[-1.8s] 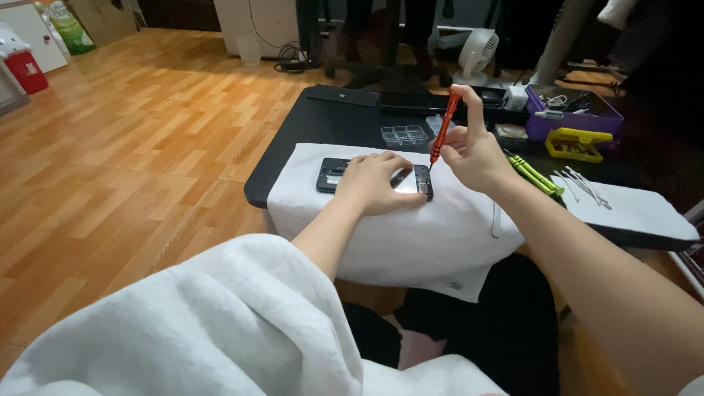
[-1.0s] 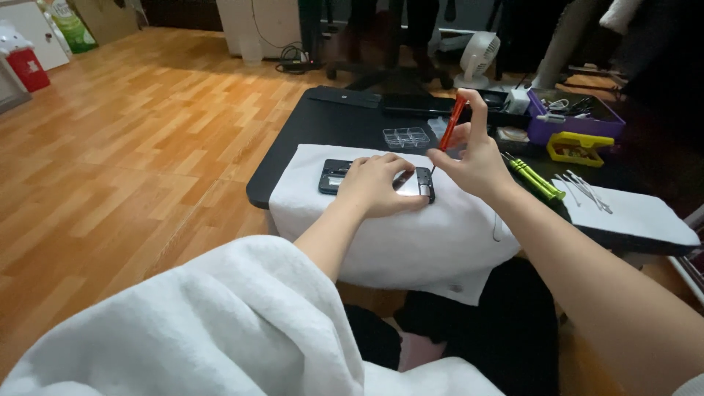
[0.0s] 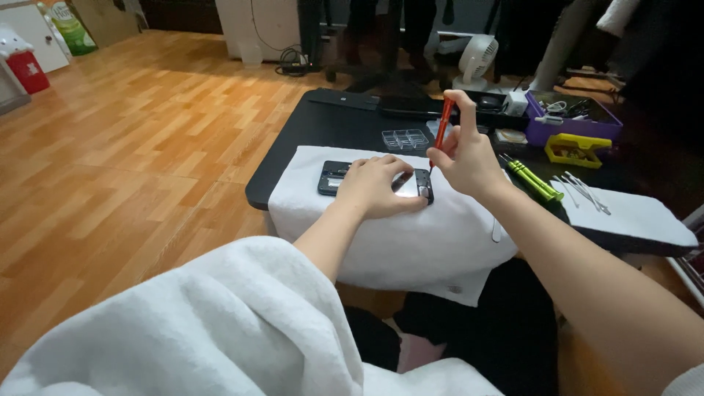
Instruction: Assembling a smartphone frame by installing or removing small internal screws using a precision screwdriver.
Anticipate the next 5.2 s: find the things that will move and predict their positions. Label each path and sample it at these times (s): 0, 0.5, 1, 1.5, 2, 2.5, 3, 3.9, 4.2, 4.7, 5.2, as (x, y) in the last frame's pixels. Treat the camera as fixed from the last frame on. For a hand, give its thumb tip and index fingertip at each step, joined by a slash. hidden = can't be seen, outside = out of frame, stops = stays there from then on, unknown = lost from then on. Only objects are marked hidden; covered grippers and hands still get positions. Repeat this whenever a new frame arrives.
red precision screwdriver: (441, 132) (439, 133) (445, 136) (432, 133) (441, 134) (444, 133) (444, 137) (456, 125) (450, 121) (446, 120) (441, 123)
left hand: (430, 204)/(413, 173) (430, 204)/(412, 173) (428, 203)/(413, 172) (429, 204)/(411, 172) (429, 203)/(412, 173) (429, 202)/(412, 172) (430, 203)/(412, 172) (389, 147)/(398, 142) (400, 149)/(400, 141) (398, 150)/(396, 143) (396, 151)/(395, 144)
right hand: (432, 155)/(447, 92) (436, 157)/(444, 93) (428, 152)/(458, 93) (433, 155)/(432, 93) (440, 156)/(443, 96) (435, 153)/(451, 93) (430, 152)/(456, 100) (441, 132)/(487, 84) (435, 129)/(475, 82) (435, 124)/(464, 80) (431, 126)/(453, 85)

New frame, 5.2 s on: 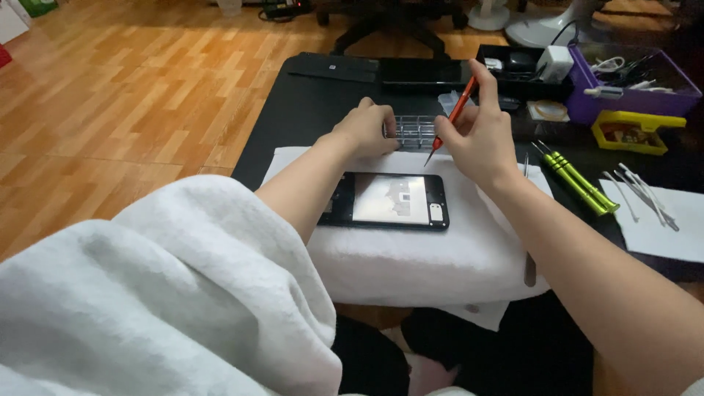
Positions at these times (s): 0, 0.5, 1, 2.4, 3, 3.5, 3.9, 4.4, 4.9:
red precision screwdriver: (455, 114) (454, 119) (442, 121) (440, 126) (438, 126) (441, 123) stops
left hand: (397, 148)/(395, 138) (395, 148)/(393, 132) (396, 150)/(392, 133) (389, 133)/(393, 126) (394, 137)/(395, 124) (395, 135)/(396, 131) (392, 138)/(395, 134) (399, 140)/(399, 137) (398, 140)/(396, 129)
right hand: (441, 120)/(472, 60) (443, 123)/(469, 69) (430, 123)/(459, 65) (428, 132)/(466, 73) (425, 132)/(461, 77) (429, 128)/(472, 69) (435, 128)/(478, 70) (435, 131)/(482, 70) (436, 130)/(486, 71)

